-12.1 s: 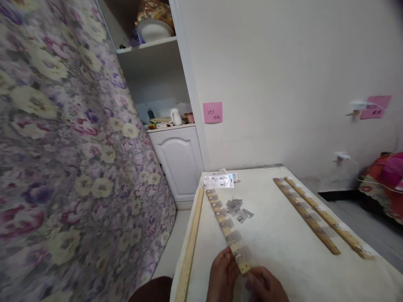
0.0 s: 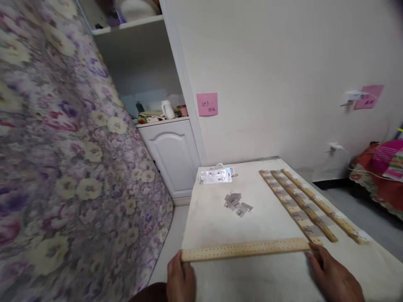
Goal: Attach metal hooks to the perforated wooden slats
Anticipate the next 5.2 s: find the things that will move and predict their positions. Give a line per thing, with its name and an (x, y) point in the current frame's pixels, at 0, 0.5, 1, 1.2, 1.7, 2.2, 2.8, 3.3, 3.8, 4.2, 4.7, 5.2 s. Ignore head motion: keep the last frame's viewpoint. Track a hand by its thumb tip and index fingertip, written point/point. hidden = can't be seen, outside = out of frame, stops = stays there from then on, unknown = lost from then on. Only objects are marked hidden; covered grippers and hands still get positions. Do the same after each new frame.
perforated wooden slat: (247, 249) (247, 251) (243, 250) (222, 261) stops
metal hook with clear square pad: (247, 207) (247, 207) (247, 207) (247, 207) (246, 208) (234, 214) (192, 245) (187, 249) (188, 246) (188, 248) (189, 261) (188, 264)
left hand: (185, 262)/(181, 251) (185, 263)/(182, 252) (179, 257)/(177, 248) (180, 242)/(182, 237) (180, 238)/(182, 236) (180, 239)/(182, 236) (178, 240)/(181, 248) (180, 249)/(180, 258) (181, 242)/(181, 253) (181, 246)/(182, 256) (177, 262)/(180, 267) (182, 267)/(183, 264)
right hand: (310, 253)/(310, 247) (308, 254)/(309, 250) (298, 243)/(297, 237) (266, 223)/(265, 223) (251, 209)/(251, 213) (234, 214)/(236, 219) (195, 233)/(197, 240) (189, 235)/(192, 239) (188, 239)/(192, 239) (189, 240)/(190, 239) (189, 249)/(186, 250) (189, 250)/(186, 251)

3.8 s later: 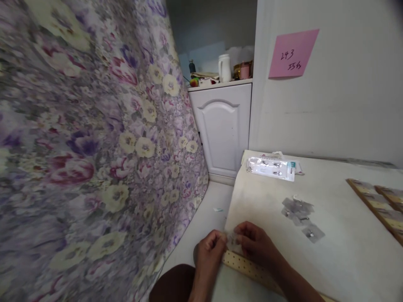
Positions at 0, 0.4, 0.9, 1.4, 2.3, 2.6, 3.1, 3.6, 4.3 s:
metal hook with clear square pad: (232, 241) (232, 243) (231, 256) (229, 258) (229, 258) (229, 257) (229, 256) (230, 256) (231, 251)
left hand: (227, 236)/(225, 249) (226, 241)/(225, 251) (219, 255)/(221, 260) (225, 264)/(224, 258) (226, 264)/(226, 258) (226, 262)/(227, 257) (227, 261)/(228, 259) (227, 262)/(227, 259) (225, 264)/(223, 262)
right hand: (236, 237)/(238, 237) (237, 238)/(236, 235) (233, 246)/(228, 243) (233, 246)/(227, 242) (233, 245)/(229, 242) (233, 245)/(229, 242) (234, 245)/(229, 242) (238, 261)/(228, 241) (235, 263)/(227, 237)

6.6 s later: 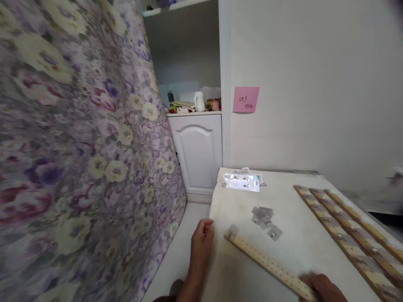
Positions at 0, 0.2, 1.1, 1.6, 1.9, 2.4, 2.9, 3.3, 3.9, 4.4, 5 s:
metal hook with clear square pad: (275, 232) (275, 232) (263, 236) (247, 248) (248, 249) (246, 238) stops
left hand: (213, 228)/(213, 225) (217, 226)/(217, 223) (244, 248)/(243, 241) (246, 246)/(244, 247) (246, 245)/(244, 247) (237, 253)/(239, 248) (241, 255)/(242, 246) (243, 251)/(245, 248) (243, 250)/(246, 247) (241, 252)/(244, 249) (241, 250)/(244, 249)

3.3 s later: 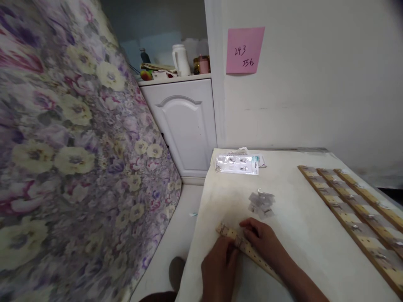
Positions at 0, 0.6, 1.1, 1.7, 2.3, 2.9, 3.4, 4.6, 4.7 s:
right hand: (247, 232)/(240, 228) (248, 232)/(241, 228) (248, 232)/(241, 228) (248, 232)/(241, 228) (249, 233)/(242, 229) (246, 235)/(242, 228) (245, 240)/(241, 228) (245, 244)/(240, 225) (246, 244)/(240, 225)

